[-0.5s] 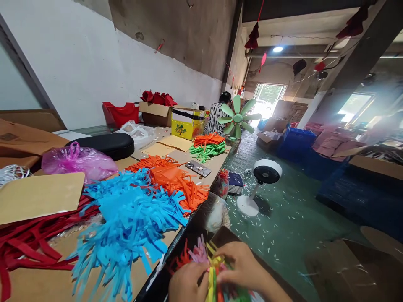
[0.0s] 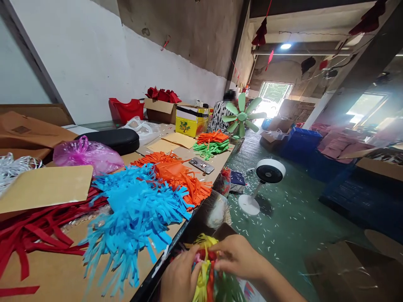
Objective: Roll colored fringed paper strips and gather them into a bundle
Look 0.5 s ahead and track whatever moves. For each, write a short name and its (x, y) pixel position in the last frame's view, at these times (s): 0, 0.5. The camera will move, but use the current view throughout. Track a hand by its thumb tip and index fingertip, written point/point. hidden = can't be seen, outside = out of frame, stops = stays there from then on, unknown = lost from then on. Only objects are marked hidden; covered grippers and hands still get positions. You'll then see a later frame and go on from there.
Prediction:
multicolored fringed paper bundle: (206, 265) (203, 253)
left hand: (195, 258)/(198, 249) (200, 285)/(202, 281)
right hand: (209, 266)/(208, 258) (223, 247)/(223, 244)

